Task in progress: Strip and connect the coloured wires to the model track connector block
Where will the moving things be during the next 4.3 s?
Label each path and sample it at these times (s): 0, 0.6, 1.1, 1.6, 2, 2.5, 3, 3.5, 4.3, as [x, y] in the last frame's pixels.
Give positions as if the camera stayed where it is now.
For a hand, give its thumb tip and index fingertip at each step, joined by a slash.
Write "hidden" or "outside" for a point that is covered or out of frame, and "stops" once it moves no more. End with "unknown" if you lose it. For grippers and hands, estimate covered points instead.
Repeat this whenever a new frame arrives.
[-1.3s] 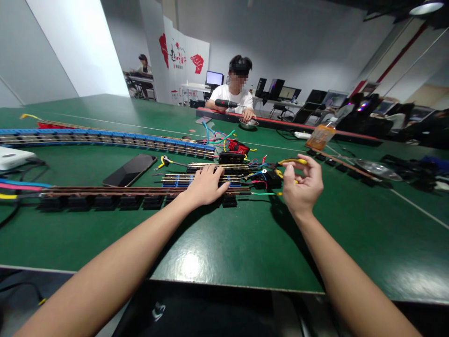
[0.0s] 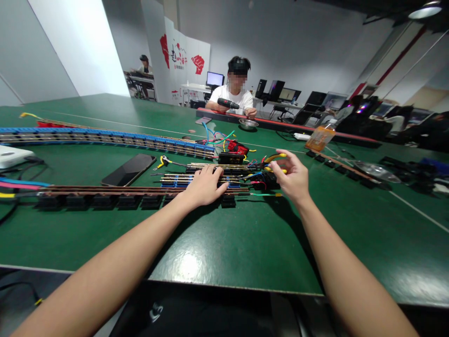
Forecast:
yellow-handled pliers: [270, 165] [256, 174] [254, 179] [268, 169] [273, 169] [276, 170] [278, 169] [277, 166] [272, 163]
right hand: [269, 164]/[275, 151] [257, 180]/[250, 169] [254, 185]/[244, 173] [269, 169]/[270, 164] [282, 161]/[282, 162] [291, 157]/[293, 164] [292, 157]/[293, 160] [292, 159]/[290, 154] [274, 162]/[273, 155]

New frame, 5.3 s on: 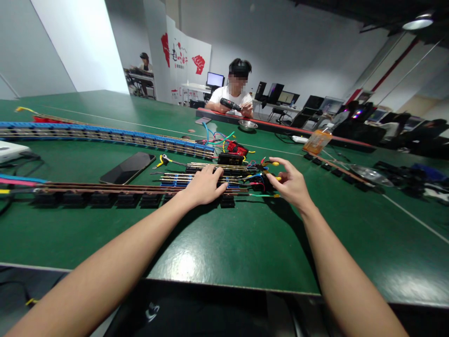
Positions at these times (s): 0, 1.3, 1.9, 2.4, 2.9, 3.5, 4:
yellow-handled pliers: [269, 168] [259, 177] [264, 173] [274, 169] [277, 171] [277, 164] [204, 160]
right hand: [267, 176]/[269, 161] [266, 180]/[254, 174] [264, 176]/[260, 168] [285, 161]/[282, 161] [292, 161]/[288, 163] [277, 168]/[284, 155] [208, 163]/[212, 147]

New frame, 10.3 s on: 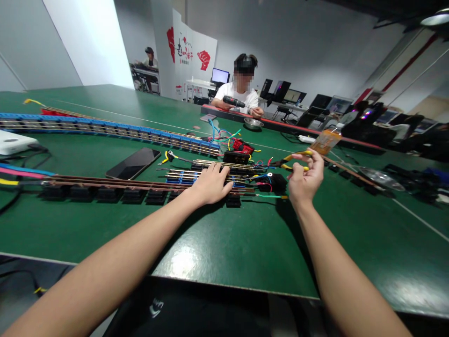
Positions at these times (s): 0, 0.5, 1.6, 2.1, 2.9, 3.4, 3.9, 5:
yellow-handled pliers: [290, 161] [288, 161] [285, 160] [288, 160] [278, 155] [272, 161] [271, 163] [262, 175]
right hand: [295, 164]/[307, 150] [291, 164]/[299, 149] [294, 156]/[294, 145] [307, 154]/[303, 147] [289, 149]/[284, 140] [276, 153]/[272, 153] [276, 156]/[269, 160] [262, 178]/[258, 172]

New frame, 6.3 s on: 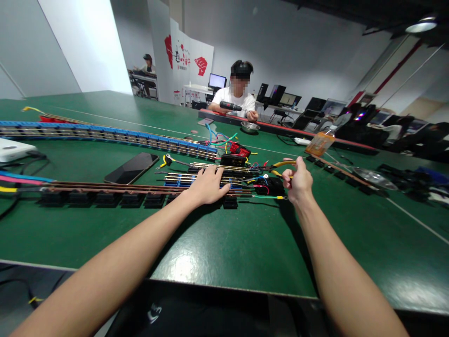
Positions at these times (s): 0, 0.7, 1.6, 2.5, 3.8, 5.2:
yellow-handled pliers: [280, 168] [279, 167] [273, 166] [271, 173] [242, 199] [266, 180]
left hand: [230, 184]/[223, 171] [230, 184]/[223, 172] [230, 185]/[222, 179] stops
right hand: [301, 152]/[284, 161] [299, 151]/[282, 160] [273, 163]/[274, 155] [279, 168]/[276, 158] [244, 201]/[231, 197] [269, 171]/[269, 169]

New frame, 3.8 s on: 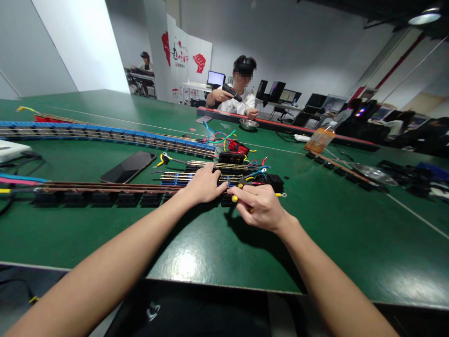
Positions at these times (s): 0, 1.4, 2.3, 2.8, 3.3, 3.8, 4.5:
yellow-handled pliers: [239, 197] [263, 177] [263, 178] [259, 183] [240, 202] [241, 203] [263, 180]
right hand: [240, 199]/[227, 195] [266, 168]/[266, 166] [272, 172]/[269, 162] [261, 181]/[255, 172] [238, 205]/[227, 201] [238, 204]/[227, 196] [272, 174]/[272, 169]

